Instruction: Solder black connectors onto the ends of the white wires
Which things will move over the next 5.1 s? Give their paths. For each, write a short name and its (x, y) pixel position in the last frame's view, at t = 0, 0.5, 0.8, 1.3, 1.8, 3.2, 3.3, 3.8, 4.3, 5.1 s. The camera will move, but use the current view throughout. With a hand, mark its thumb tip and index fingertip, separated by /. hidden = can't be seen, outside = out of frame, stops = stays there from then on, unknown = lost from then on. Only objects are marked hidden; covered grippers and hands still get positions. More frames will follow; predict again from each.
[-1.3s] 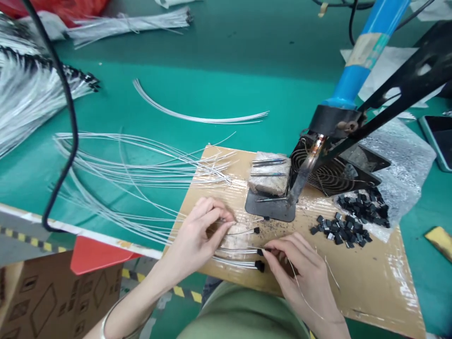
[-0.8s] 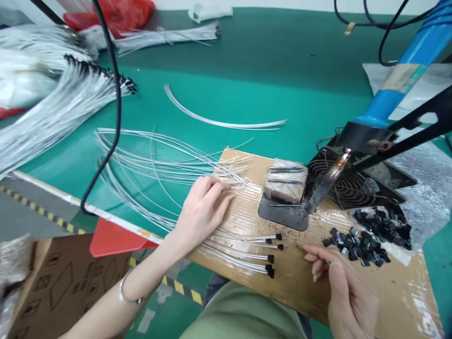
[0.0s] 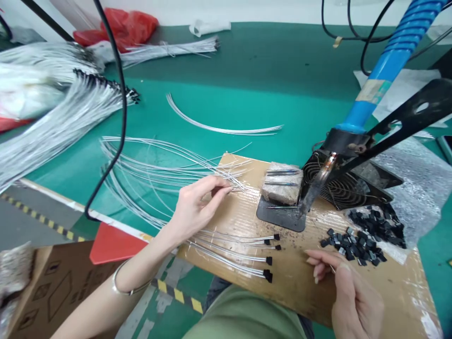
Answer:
white wire: hidden (184, 194) (191, 191) (192, 196) (190, 201) (188, 201) (192, 202) (189, 199) (196, 198) (199, 198)
thin solder wire: (333, 269) (364, 282) (391, 325) (358, 311) (338, 288) (344, 297) (344, 294) (344, 295) (342, 290) (344, 284)
small black connector: hidden hidden hidden hidden hidden (304, 254) (306, 255) (304, 254) (303, 248) (302, 242)
left hand: (228, 189)/(228, 192) (261, 230)/(253, 240) (265, 222)/(257, 232) (277, 235)/(268, 242) (277, 240)/(276, 247) (278, 240)/(281, 249) (279, 242)/(281, 250) (278, 239)/(280, 247) (285, 234)/(281, 243) (284, 232)/(280, 241)
right hand: (335, 263)/(311, 256) (370, 274)/(337, 263) (351, 260)/(339, 257) (330, 245)/(325, 242) (303, 254)/(302, 254) (307, 252)/(306, 254) (306, 252)/(306, 254) (308, 250)/(305, 252) (307, 246)/(301, 248) (306, 241)/(302, 238)

